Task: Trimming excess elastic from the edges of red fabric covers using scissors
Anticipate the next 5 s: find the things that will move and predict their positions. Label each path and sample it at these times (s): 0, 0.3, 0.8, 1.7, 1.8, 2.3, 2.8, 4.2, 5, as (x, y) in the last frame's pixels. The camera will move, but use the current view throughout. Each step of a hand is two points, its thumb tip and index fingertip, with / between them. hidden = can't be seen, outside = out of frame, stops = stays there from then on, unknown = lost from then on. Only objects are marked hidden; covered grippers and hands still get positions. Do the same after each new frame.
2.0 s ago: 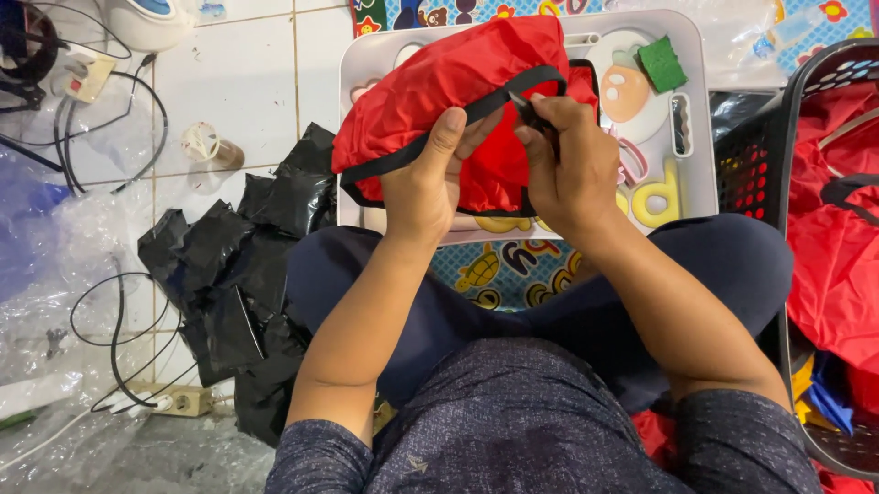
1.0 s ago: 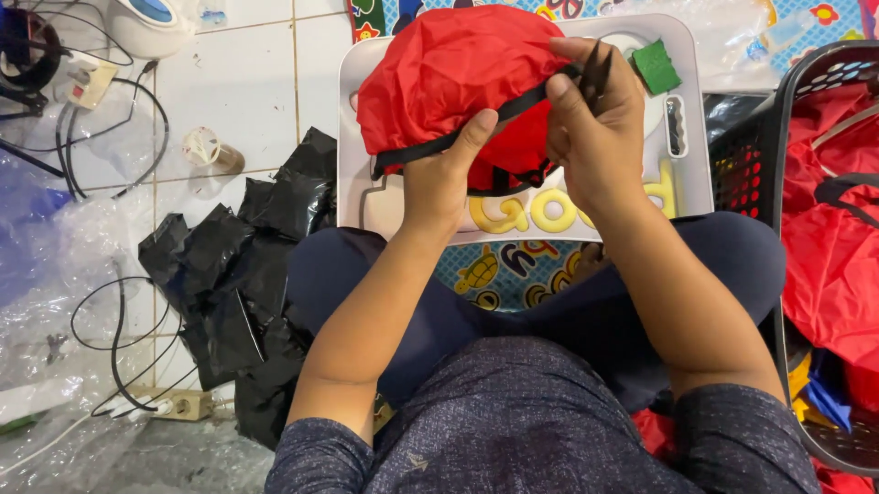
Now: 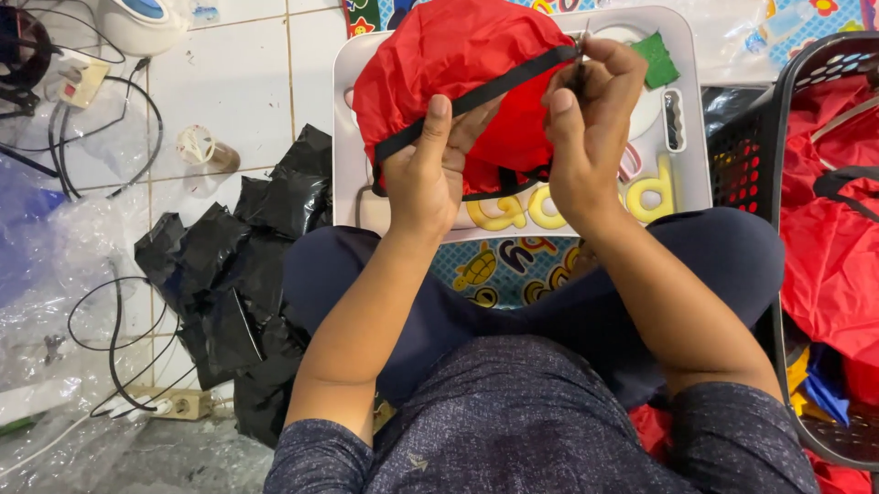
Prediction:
red fabric cover with black elastic: (460, 80) (453, 80) (461, 86) (469, 93) (469, 93) (483, 97) (474, 83) (465, 92) (467, 94)
black thread snips: (581, 71) (513, 108) (505, 108) (496, 119) (494, 121) (577, 102) (604, 70) (504, 123) (503, 133)
left hand: (445, 106)/(447, 73) (435, 107)/(431, 73) (446, 118)/(443, 81) (456, 132)/(458, 97) (456, 135)/(456, 98) (481, 137)/(498, 134) (410, 107)/(450, 80) (458, 135)/(469, 108) (456, 137)/(472, 115)
right hand: (563, 92)/(587, 43) (512, 123)/(522, 89) (508, 119)/(519, 93) (504, 129)/(509, 117) (507, 132)/(507, 119) (530, 108)/(545, 121) (565, 77)/(570, 92) (500, 132)/(519, 114) (501, 142)/(514, 120)

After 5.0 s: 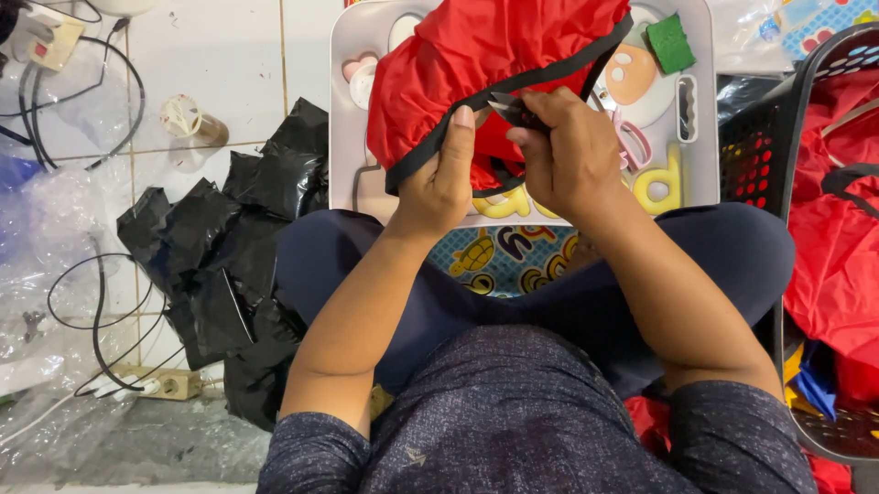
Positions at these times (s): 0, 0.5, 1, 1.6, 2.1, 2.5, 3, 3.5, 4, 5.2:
red fabric cover with black elastic: (483, 66) (488, 65) (490, 66) (437, 46) (435, 55) (440, 57) (434, 54) (397, 58) (391, 63) (403, 65)
black thread snips: (516, 111) (523, 106) (567, 108) (696, 39) (635, 43) (617, 59) (597, 58) (522, 82) (523, 83) (515, 101)
left hand: (468, 114)/(487, 90) (478, 121)/(489, 99) (467, 113)/(485, 114) (432, 81)/(416, 78) (468, 80)/(465, 59) (490, 91)/(488, 59) (491, 93)/(490, 66) (448, 83)/(451, 63) (446, 88)/(454, 64) (447, 107)/(462, 103)
right hand: (514, 121)/(530, 97) (518, 114)/(537, 97) (538, 121)/(537, 107) (657, 39)/(665, 84) (592, 57)/(605, 93) (567, 75)/(580, 94) (587, 62)/(573, 86) (520, 101)/(534, 66) (520, 100)/(532, 71) (513, 112)/(521, 92)

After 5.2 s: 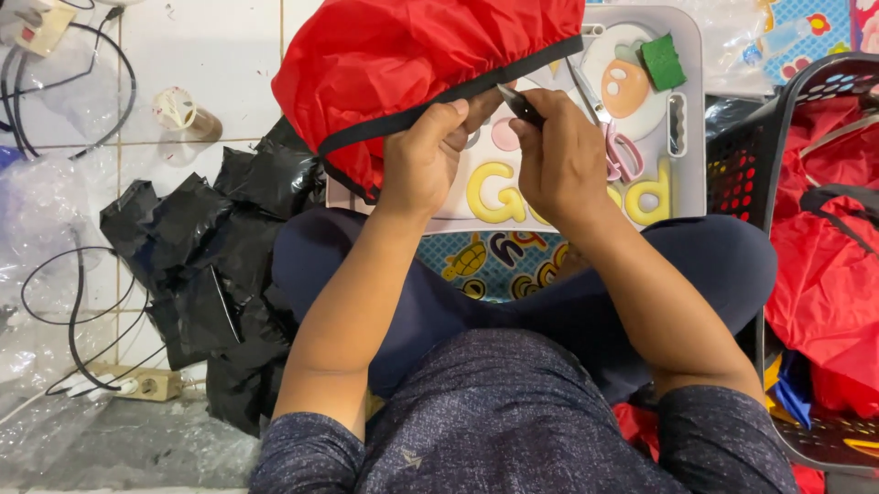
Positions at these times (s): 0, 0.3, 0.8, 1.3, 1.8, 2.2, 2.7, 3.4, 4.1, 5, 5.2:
red fabric cover with black elastic: (412, 66) (432, 63) (457, 50) (437, 46) (448, 49) (452, 54) (472, 70) (464, 80) (470, 66) (459, 65) (457, 65)
black thread snips: (521, 106) (573, 100) (635, 55) (526, 89) (521, 94) (511, 100) (510, 102) (610, 65) (622, 38) (512, 81) (514, 84)
left hand: (454, 110)/(469, 106) (478, 115)/(476, 123) (470, 86)/(471, 65) (467, 85)/(465, 57) (455, 94)/(463, 59) (459, 105)/(479, 86) (468, 105)/(481, 112) (486, 101)/(507, 101) (415, 66)/(461, 65) (459, 85)/(490, 70) (460, 90)/(486, 72)
right hand: (518, 117)/(527, 98) (540, 108)/(542, 104) (586, 62)/(603, 82) (519, 108)/(531, 78) (523, 110)/(529, 88) (514, 117)/(524, 87) (516, 118)/(522, 94) (569, 73)/(578, 101) (607, 47)/(583, 66) (515, 97)/(527, 71) (518, 98)/(528, 75)

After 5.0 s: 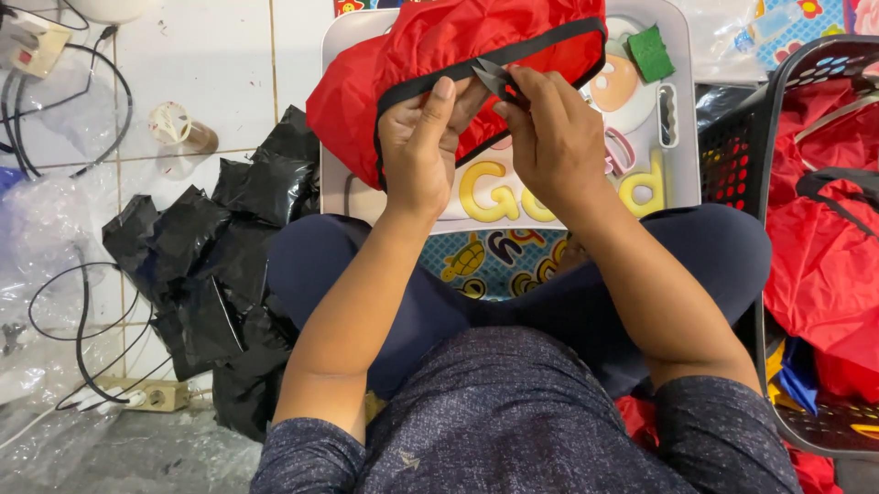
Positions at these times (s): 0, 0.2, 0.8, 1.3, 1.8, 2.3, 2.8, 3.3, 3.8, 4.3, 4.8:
red fabric cover with black elastic: (446, 69) (444, 69) (443, 65) (462, 63) (451, 53) (425, 51) (432, 57) (444, 59) (457, 59) (437, 56) (439, 62)
black thread snips: (500, 82) (502, 85) (528, 87) (631, 54) (642, 45) (508, 96) (509, 84) (547, 85) (587, 62) (507, 97) (511, 89)
left hand: (446, 88)/(477, 73) (448, 93)/(473, 75) (452, 92)/(472, 73) (438, 84)/(477, 72) (425, 81)/(470, 68) (418, 78)/(459, 63) (424, 79)/(471, 77) (447, 89)/(497, 74) (467, 87)/(467, 77) (455, 83)/(461, 74) (468, 91)/(469, 79)
right hand: (504, 99)/(514, 72) (506, 99)/(515, 77) (522, 101)/(524, 89) (579, 62)/(602, 90) (588, 53)/(606, 71) (496, 108)/(517, 72) (512, 96)/(521, 74) (525, 101)/(520, 99) (543, 78)/(556, 94) (498, 111)/(517, 81) (508, 105)/(523, 76)

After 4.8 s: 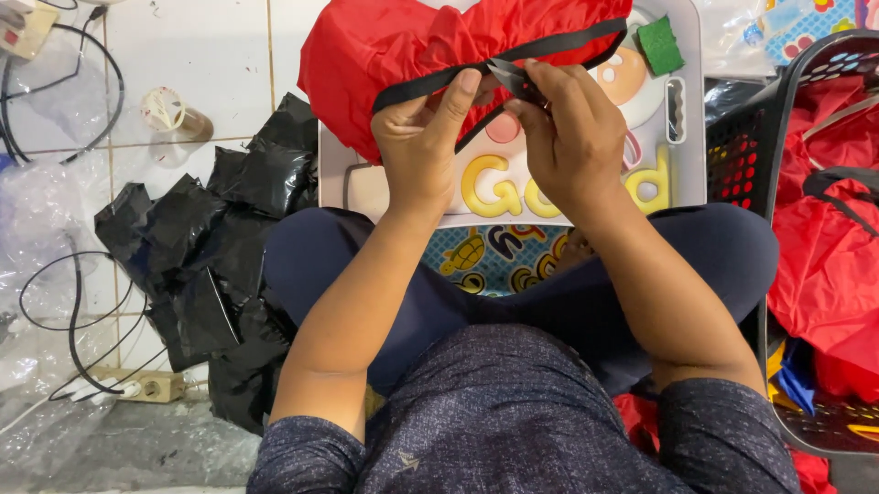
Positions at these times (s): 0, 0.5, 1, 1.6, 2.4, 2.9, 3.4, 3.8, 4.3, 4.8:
black thread snips: (516, 81) (518, 81) (517, 85) (505, 95) (508, 97) (506, 99) (506, 100) (509, 97) (544, 79) (514, 92)
left hand: (472, 84)/(473, 70) (472, 88)/(472, 78) (472, 90)/(474, 86) (454, 82)/(444, 109) (456, 82)/(460, 94) (460, 83)/(464, 96) (457, 85)/(461, 97) (458, 83)/(462, 95) (446, 78)/(457, 91) (451, 79)/(461, 86)
right hand: (513, 98)/(528, 68) (515, 96)/(531, 65) (518, 97)/(532, 65) (509, 104)/(523, 71) (516, 102)/(526, 74) (510, 105)/(520, 78) (509, 109)/(518, 82) (515, 102)/(520, 81) (532, 96)/(546, 62) (514, 103)/(525, 71)

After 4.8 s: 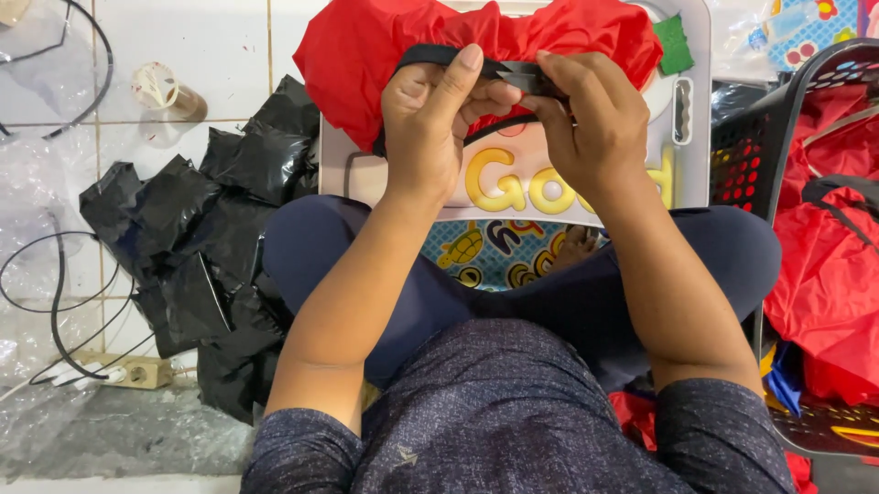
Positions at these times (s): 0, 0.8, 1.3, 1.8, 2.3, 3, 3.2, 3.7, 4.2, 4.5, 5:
black thread snips: (529, 80) (528, 79) (529, 80) (531, 80) (585, 77) (536, 77) (531, 77) (530, 76) (534, 78) (537, 77) (552, 119)
left hand: (469, 62)/(477, 70) (479, 67)/(484, 75) (479, 67)/(486, 78) (477, 67)/(485, 76) (476, 62)/(481, 69) (479, 64)/(486, 72) (481, 66)/(490, 71) (483, 66)/(491, 73) (484, 67)/(492, 72) (484, 66)/(492, 73) (482, 66)/(484, 110)
right hand: (527, 92)/(543, 59) (531, 89)/(544, 58) (533, 88)/(543, 61) (534, 87)/(542, 64) (553, 81)/(590, 55) (529, 90)/(548, 63) (525, 93)/(544, 64) (528, 92)/(545, 63) (530, 88)/(543, 68) (531, 88)/(550, 68) (537, 89)/(556, 80)

